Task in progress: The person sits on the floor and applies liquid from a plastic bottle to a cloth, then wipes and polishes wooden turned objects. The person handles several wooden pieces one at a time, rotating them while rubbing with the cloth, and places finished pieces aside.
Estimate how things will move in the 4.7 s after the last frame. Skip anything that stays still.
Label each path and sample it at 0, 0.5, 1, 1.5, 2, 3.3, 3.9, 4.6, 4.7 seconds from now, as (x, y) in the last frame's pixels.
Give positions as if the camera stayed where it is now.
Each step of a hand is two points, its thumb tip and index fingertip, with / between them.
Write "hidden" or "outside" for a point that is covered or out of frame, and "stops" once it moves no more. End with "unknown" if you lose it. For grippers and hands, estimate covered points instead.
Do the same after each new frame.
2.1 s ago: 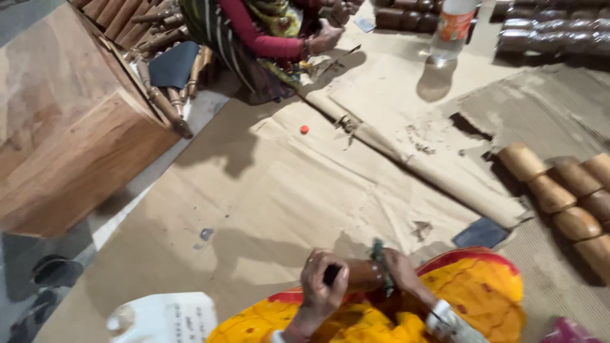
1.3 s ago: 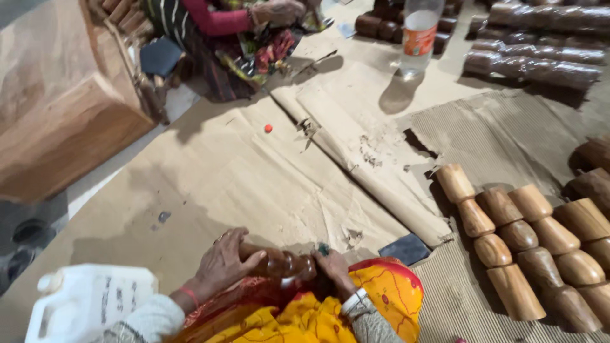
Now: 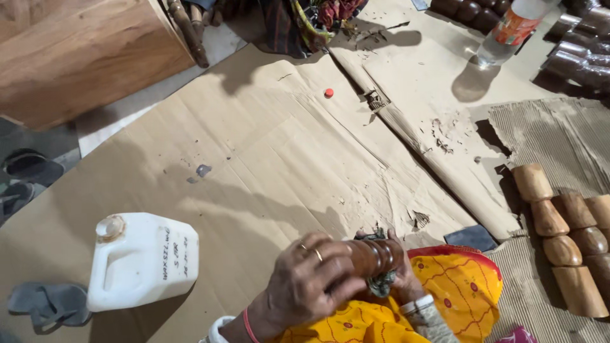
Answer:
glossy reddish-brown turned wooden leg: (367, 258) (374, 257) (380, 307) (383, 266) (384, 243) (355, 241) (369, 254) (383, 266) (367, 259)
dark green patterned cloth: (381, 276) (396, 254) (394, 303) (393, 277) (407, 244) (409, 230) (392, 254) (397, 269) (395, 263)
left hand: (364, 286)/(347, 267) (371, 284)/(355, 272) (371, 329)/(372, 330) (397, 292)/(390, 284) (397, 259)/(385, 252) (337, 222)/(331, 215) (361, 241)/(357, 236) (379, 266)/(375, 242) (366, 248)/(352, 221)
right hand: (393, 252)/(366, 235) (405, 233)/(385, 220) (367, 272)/(355, 278) (386, 239)/(371, 245) (406, 224)/(390, 226) (394, 226)/(392, 230) (373, 267)/(353, 232) (382, 246)/(383, 248) (385, 235)/(382, 242)

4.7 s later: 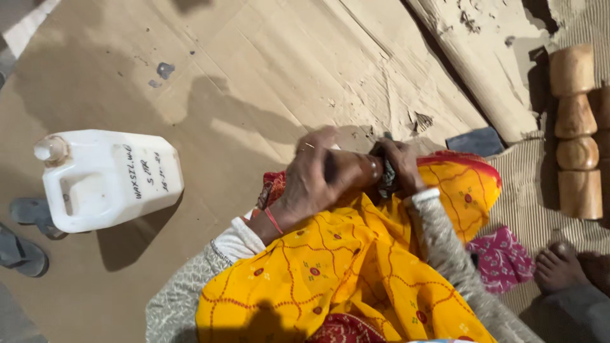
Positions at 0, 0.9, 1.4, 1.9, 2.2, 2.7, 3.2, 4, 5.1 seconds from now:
glossy reddish-brown turned wooden leg: (355, 171) (348, 180) (368, 161) (360, 168) (358, 147) (348, 132) (344, 143) (345, 149) (326, 107)
dark green patterned cloth: (387, 170) (347, 133) (366, 175) (338, 154) (382, 167) (416, 125) (354, 127) (360, 130) (316, 82)
left hand: (351, 164)/(335, 133) (346, 230)/(345, 223) (372, 239)/(372, 225) (371, 225)/(369, 216) (370, 195)/(364, 186) (353, 163)/(344, 159) (350, 169)/(342, 166) (349, 184)/(341, 178) (287, 68)/(282, 38)
right hand: (380, 141)/(376, 148) (339, 135)/(342, 134) (339, 170)/(344, 174) (340, 147)/(341, 151) (382, 173)/(371, 164) (423, 110)/(402, 102) (361, 122)/(345, 110) (340, 110)/(342, 116) (338, 85)/(319, 75)

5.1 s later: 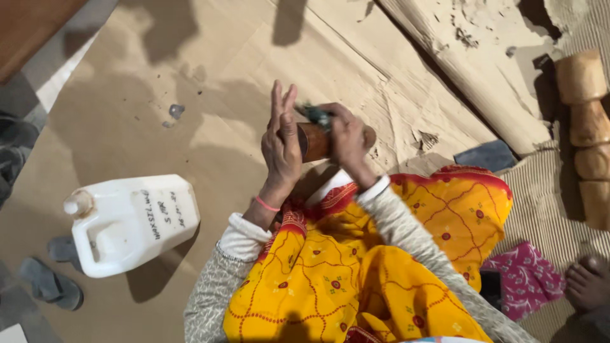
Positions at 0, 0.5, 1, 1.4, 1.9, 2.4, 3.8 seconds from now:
glossy reddish-brown turned wooden leg: (326, 141) (334, 139) (333, 119) (338, 119) (342, 125) (393, 122) (362, 198)
dark green patterned cloth: (315, 115) (358, 147) (370, 138) (397, 159) (366, 126) (455, 216) (414, 237)
left hand: (283, 115)/(277, 83) (311, 121)/(329, 95) (376, 158)/(352, 96) (379, 159)/(348, 95) (384, 161)/(351, 103) (408, 158)/(370, 99) (338, 141)/(336, 109)
right hand: (336, 117)/(318, 108) (356, 158)/(367, 130) (374, 146)/(382, 123) (392, 166)/(403, 145) (378, 139)/(379, 117) (460, 198)/(451, 188) (416, 209)/(381, 191)

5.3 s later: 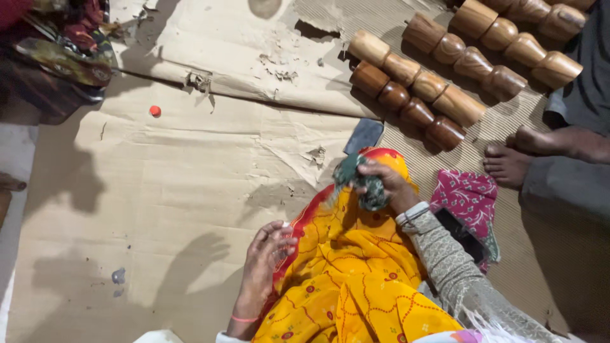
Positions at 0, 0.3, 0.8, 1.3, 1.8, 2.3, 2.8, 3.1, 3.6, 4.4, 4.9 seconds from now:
dark green patterned cloth: (360, 181) (358, 180) (347, 181) (283, 199) (300, 188) (312, 198) (304, 187) (298, 180) (297, 177) (302, 150) (302, 145)
red bottle cap: (154, 111) (154, 111) (154, 111) (154, 111) (154, 111) (158, 111) (77, 134) outside (87, 39) outside outside
left hand: (276, 235)/(280, 226) (262, 282)/(259, 264) unknown
right hand: (361, 164)/(348, 162) (358, 155)/(342, 163) (344, 158)/(331, 166) (270, 191)/(265, 198) (288, 176)/(284, 190) (300, 184)/(304, 194) (293, 176)/(294, 187) (281, 169)/(281, 181) (279, 166)/(276, 179) (293, 138)/(285, 150) (305, 130)/(294, 139)

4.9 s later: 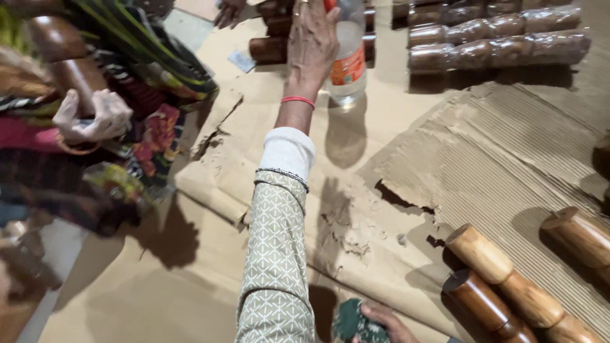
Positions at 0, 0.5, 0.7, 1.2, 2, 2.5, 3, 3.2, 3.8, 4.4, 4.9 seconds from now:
dark green patterned cloth: (357, 324) (343, 316) (340, 317) (348, 327) (356, 342) outside outside outside outside stops
red bottle cap: (330, 5) (329, 14) (329, 17) (329, 26) (283, 180) outside outside outside outside outside outside
clear plastic bottle with orange label: (347, 57) (347, 56) (345, 57) (342, 65) (318, 192) outside outside outside outside outside outside
left hand: (334, 7)/outside outside outside (334, 38)/(329, 19) (300, 179)/(285, 163) outside outside outside outside outside outside
right hand: (365, 305)/(348, 307) (350, 307)/(336, 307) (344, 309)/(329, 309) (347, 310)/(334, 311) (349, 322)/(332, 325) outside outside outside outside outside outside

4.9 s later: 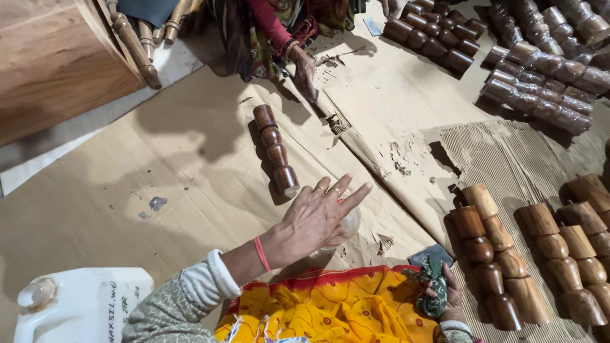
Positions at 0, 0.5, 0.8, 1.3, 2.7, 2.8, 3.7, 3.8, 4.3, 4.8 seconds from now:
dark green patterned cloth: (433, 288) (433, 287) (432, 287) (433, 288) (418, 285) (416, 282) (386, 305) (396, 323) outside outside
red bottle cap: (341, 202) (343, 203) (345, 203) hidden (335, 206) (334, 209) outside outside outside outside
clear plastic bottle with orange label: (344, 223) (344, 224) (344, 225) (346, 224) (341, 223) (341, 226) outside outside outside outside
left hand: (343, 231)/(358, 184) (356, 224)/(346, 205) (348, 231)/(348, 202) (353, 216)/(345, 205) (323, 220)/(326, 197) (324, 220)/(326, 196) outside outside outside outside
right hand: (445, 258)/(426, 254) (447, 257)/(429, 256) (448, 257)/(429, 255) (448, 258)/(430, 255) (430, 263)/(419, 258) (427, 260)/(414, 256) outside outside outside outside/(460, 338)

